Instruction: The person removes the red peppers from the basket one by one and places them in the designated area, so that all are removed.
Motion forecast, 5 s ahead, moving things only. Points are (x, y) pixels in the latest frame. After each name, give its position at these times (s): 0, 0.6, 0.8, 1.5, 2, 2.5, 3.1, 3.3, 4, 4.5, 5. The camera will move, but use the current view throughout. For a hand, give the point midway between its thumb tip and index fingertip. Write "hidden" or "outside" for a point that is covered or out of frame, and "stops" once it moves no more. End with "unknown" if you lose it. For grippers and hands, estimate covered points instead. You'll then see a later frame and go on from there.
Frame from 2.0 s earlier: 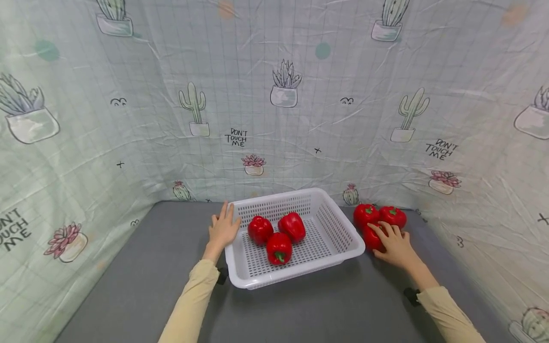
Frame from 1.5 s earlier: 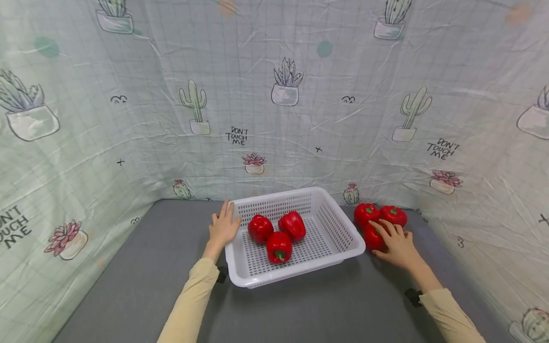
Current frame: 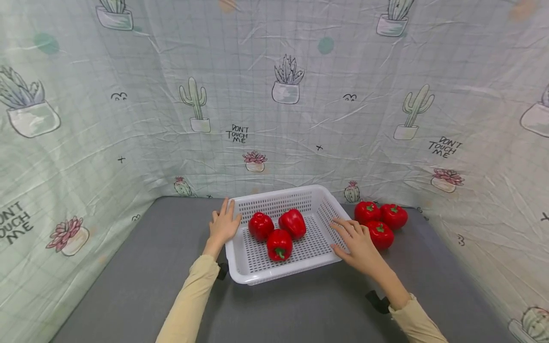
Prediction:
red bell pepper: (280, 245) (280, 245) (280, 245) (280, 245) (278, 247) (282, 248) (281, 247) (280, 244) (283, 237) (293, 235) (304, 238)
right hand: (329, 238) (296, 238) (288, 238) (275, 249) (276, 251) (278, 250) (278, 249) (276, 247) (280, 238) (290, 236) (301, 238)

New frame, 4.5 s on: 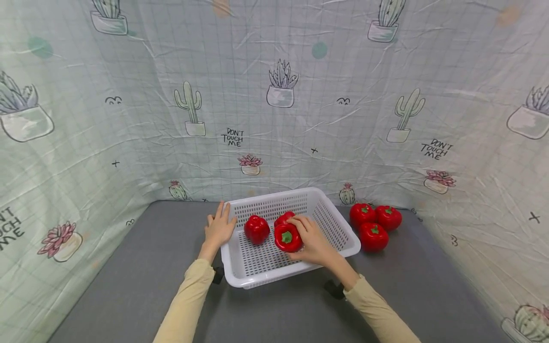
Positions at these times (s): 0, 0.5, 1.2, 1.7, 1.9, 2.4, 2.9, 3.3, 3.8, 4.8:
red bell pepper: (288, 237) (299, 239) (324, 239) (344, 241) (351, 242) (369, 244) (387, 246) (398, 246) stops
right hand: (285, 238) (296, 240) (319, 240) (340, 242) (347, 243) (365, 242) (382, 243) (392, 244) (400, 240) (397, 244)

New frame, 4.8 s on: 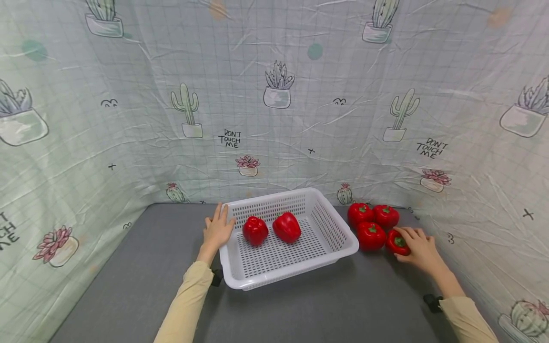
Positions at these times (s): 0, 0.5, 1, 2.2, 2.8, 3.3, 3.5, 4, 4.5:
right hand: (395, 243) (396, 244) (395, 243) (393, 239) (385, 233) (358, 223) (348, 216) (317, 194) (281, 187)

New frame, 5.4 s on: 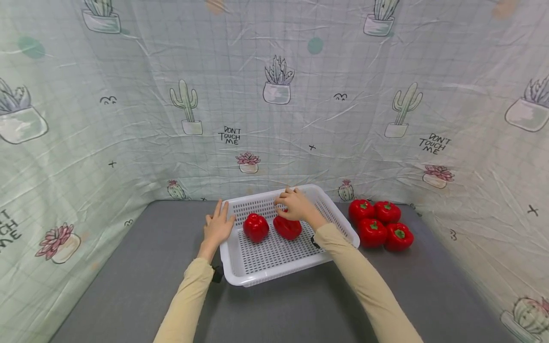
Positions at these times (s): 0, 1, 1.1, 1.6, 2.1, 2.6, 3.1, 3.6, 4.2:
red bell pepper: (287, 227) (287, 226) (287, 227) (288, 227) (286, 225) (281, 221) (281, 218) (290, 219) (304, 232)
right hand: (273, 209) (273, 225) (273, 226) (274, 225) (272, 223) (269, 221) (270, 223) (280, 225) (294, 237)

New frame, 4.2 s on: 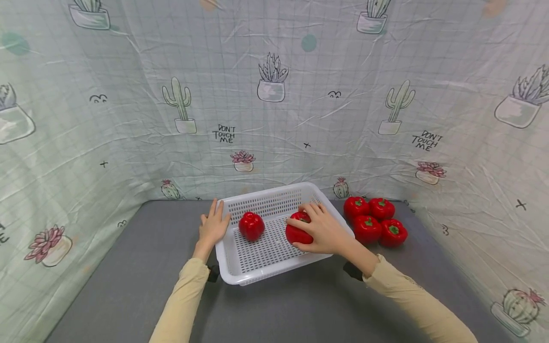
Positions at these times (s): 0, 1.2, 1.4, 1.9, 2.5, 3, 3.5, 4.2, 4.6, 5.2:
red bell pepper: (300, 230) (351, 246) (358, 248) (372, 251) (373, 249) (371, 251) stops
right hand: (290, 235) (342, 247) (350, 247) (364, 250) (366, 249) (363, 251) (366, 256) stops

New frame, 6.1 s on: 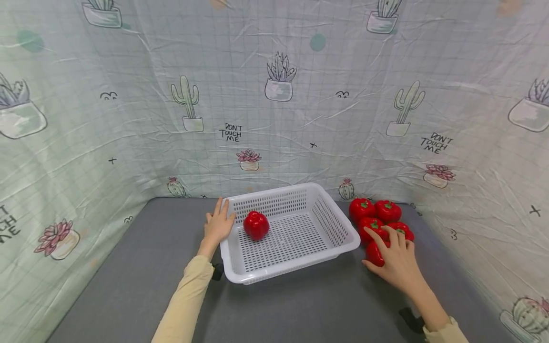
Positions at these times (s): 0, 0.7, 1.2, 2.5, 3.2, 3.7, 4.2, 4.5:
right hand: (365, 248) (342, 224) (310, 208) (254, 212) (255, 224) (256, 228) (257, 232) (256, 236)

